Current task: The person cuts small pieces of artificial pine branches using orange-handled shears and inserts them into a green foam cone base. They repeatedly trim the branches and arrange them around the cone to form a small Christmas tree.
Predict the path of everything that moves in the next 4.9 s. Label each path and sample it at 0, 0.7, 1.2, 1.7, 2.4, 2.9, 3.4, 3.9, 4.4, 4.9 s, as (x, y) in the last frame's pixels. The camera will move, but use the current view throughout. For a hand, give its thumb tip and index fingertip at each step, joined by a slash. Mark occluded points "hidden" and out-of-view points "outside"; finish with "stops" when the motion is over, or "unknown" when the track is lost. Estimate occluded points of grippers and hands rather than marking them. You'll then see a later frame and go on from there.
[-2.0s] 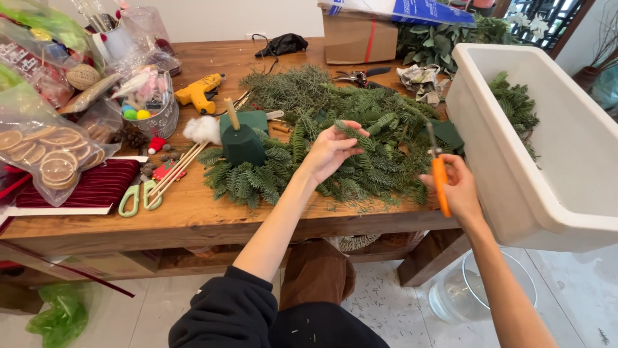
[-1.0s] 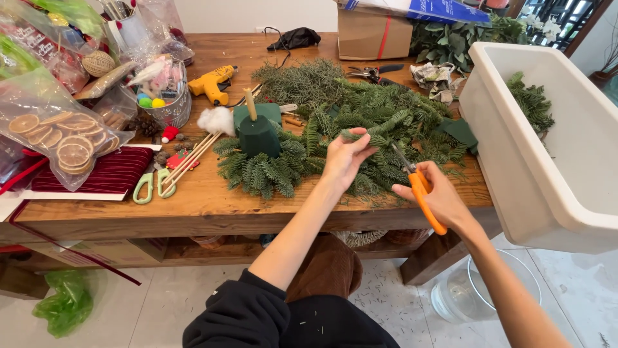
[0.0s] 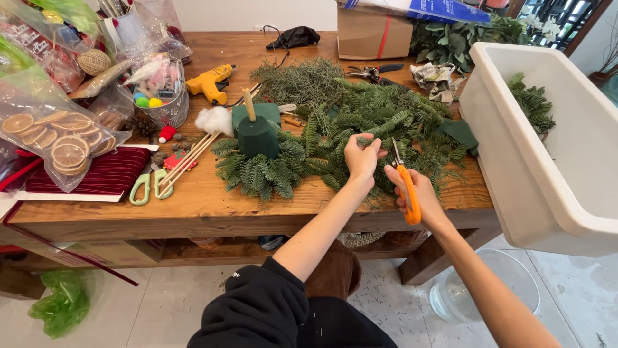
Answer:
orange-handled shears: (406, 184) (421, 181) (420, 181) (425, 181) (421, 183) (425, 182) (428, 183) (425, 186) (425, 185) (416, 167)
small pine sprig: (366, 143) (369, 132) (370, 137) (373, 133) (372, 136) (374, 139) (374, 138) (376, 137) (374, 137) (352, 147)
left hand: (378, 138)/(370, 136) (377, 138)/(375, 125) (378, 144)/(376, 132) (383, 138)/(380, 125) (382, 141)/(379, 129) (382, 146)/(382, 129) (382, 145)/(381, 128) (380, 144)/(380, 132) (381, 144)/(379, 131) (367, 144)/(358, 143)
right hand: (387, 166)/(394, 182) (396, 186)/(412, 177) (398, 189)/(413, 183) (411, 175)/(414, 187) (405, 187)/(414, 190) (410, 179)/(413, 186) (410, 176)/(416, 190) (415, 169)/(412, 197) (410, 170)/(410, 190) (415, 175)/(427, 153)

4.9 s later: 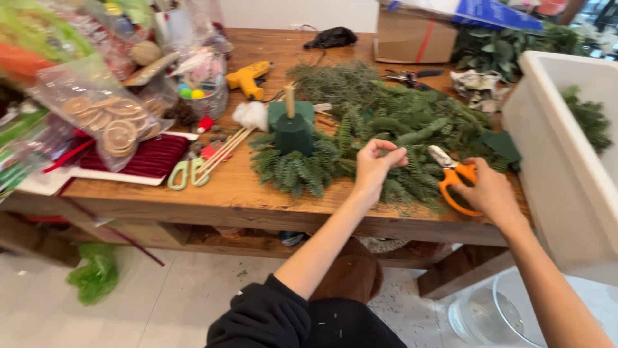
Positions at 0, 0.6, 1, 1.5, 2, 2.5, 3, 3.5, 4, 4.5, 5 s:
small pine sprig: (388, 152) (328, 168) (322, 161) (321, 160) (320, 160) (314, 158) (309, 157) (311, 156) (318, 152) hidden hidden
left hand: (405, 151)/(395, 149) (286, 152)/(285, 149) (262, 124)/(263, 119) (274, 110)/(274, 103) (296, 114)/(290, 105) (297, 114)/(290, 106) (296, 115)/(289, 107) (297, 115)/(289, 107) (298, 109)/(290, 102) (287, 104)/(286, 110) (279, 96)/(278, 100)
right hand: (452, 186)/(466, 164) (325, 156)/(320, 160) (318, 161)/(317, 164) (316, 164)/(316, 164) (317, 162)/(316, 158) (313, 161)/(313, 158) (306, 156)/(305, 154) (307, 158)/(309, 156) (328, 150)/(326, 151) (349, 281)/(329, 276) (388, 263)/(386, 246)

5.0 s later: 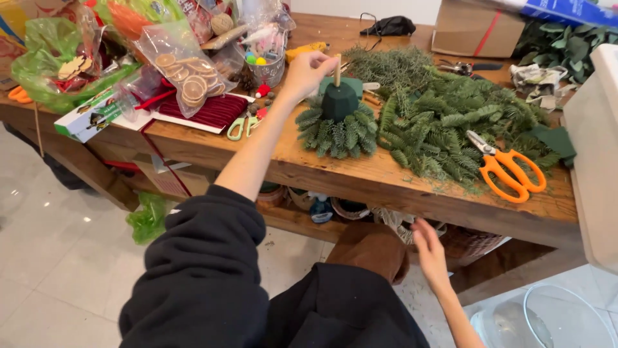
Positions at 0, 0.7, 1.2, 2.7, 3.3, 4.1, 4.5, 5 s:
orange-handled shears: (502, 164) (502, 164) (500, 157) (477, 149) stops
small pine sprig: hidden hidden hidden hidden (319, 117) (288, 118) (314, 118) (312, 120)
left hand: (338, 61)/(336, 66) (305, 73)/(307, 69) (292, 101)/(295, 100) (323, 118)/(321, 113) (324, 119)/(321, 118) (301, 121)/(300, 111) (320, 119)/(321, 117) (317, 121)/(318, 118)
right hand: (417, 232)/(417, 219) (519, 182)/(522, 160) (503, 178)/(520, 146) (336, 65)/(354, 61) (332, 63)/(333, 69) (334, 73)/(325, 75) stops

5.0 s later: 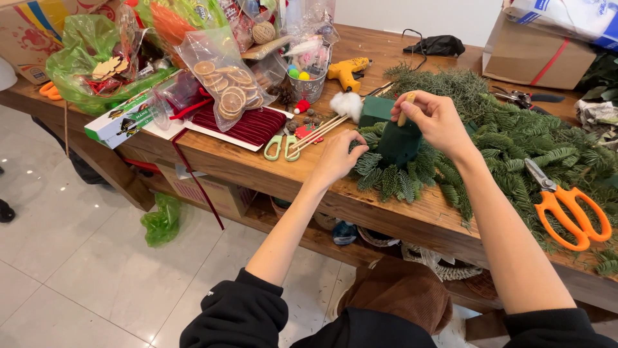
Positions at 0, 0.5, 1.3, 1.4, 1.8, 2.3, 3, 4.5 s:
left hand: (367, 148)/(366, 145) (367, 151)/(368, 146) (370, 147)/(372, 145) (371, 147)/(373, 144) (375, 147)/(377, 145) (377, 146)/(379, 142) (360, 144)/(360, 141) (357, 139)/(359, 127)

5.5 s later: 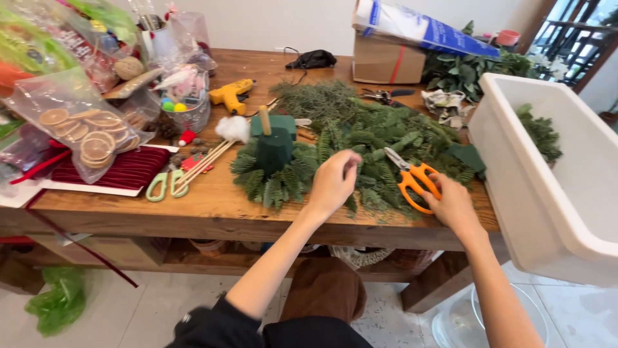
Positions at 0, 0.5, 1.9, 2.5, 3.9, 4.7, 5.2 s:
orange-handled shears: (413, 178) (454, 168) (416, 218) (413, 217) (424, 210) (440, 211) (467, 214)
long forked pine branch: hidden (396, 147) (384, 135) (380, 149) (413, 152) (376, 142) (354, 147)
left hand: (356, 168)/(362, 162) (382, 160)/(378, 150) (365, 151)/(361, 141) (365, 134)/(359, 134) (387, 174)/(388, 177) (361, 158)/(363, 146) (410, 178)/(418, 162)
right hand: (424, 195)/(430, 179) (446, 180)/(458, 161) (395, 227)/(408, 208) (404, 227)/(405, 205) (397, 209)/(408, 203) (415, 208)/(420, 209) (448, 199)/(445, 209)

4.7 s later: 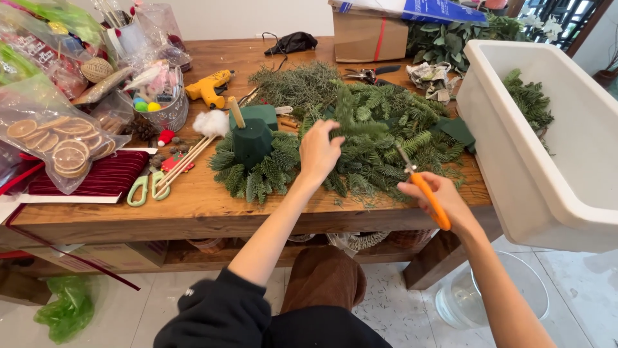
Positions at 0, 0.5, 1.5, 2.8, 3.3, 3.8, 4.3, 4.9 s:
orange-handled shears: (423, 188) (452, 189) (406, 183) (399, 188) (406, 188) (406, 184) (403, 171) (402, 192)
long forked pine branch: (355, 122) (333, 131) stops
short pine sprig: hidden (414, 143) (363, 161) (359, 144) (361, 135) (363, 137) (350, 147) (297, 188)
left hand: (342, 141)/(342, 128) (396, 156)/(403, 139) (372, 159)/(370, 154) (365, 134)/(349, 136) (364, 132)/(363, 126) (368, 131)/(365, 132) (353, 140)/(345, 133) (305, 189)/(295, 186)
right hand: (399, 187)/(405, 187) (433, 175)/(431, 185) (386, 170)/(390, 184) (379, 184)/(390, 188) (393, 165)/(390, 195) (388, 173)/(396, 190) (402, 181)/(410, 158) (310, 177)/(306, 175)

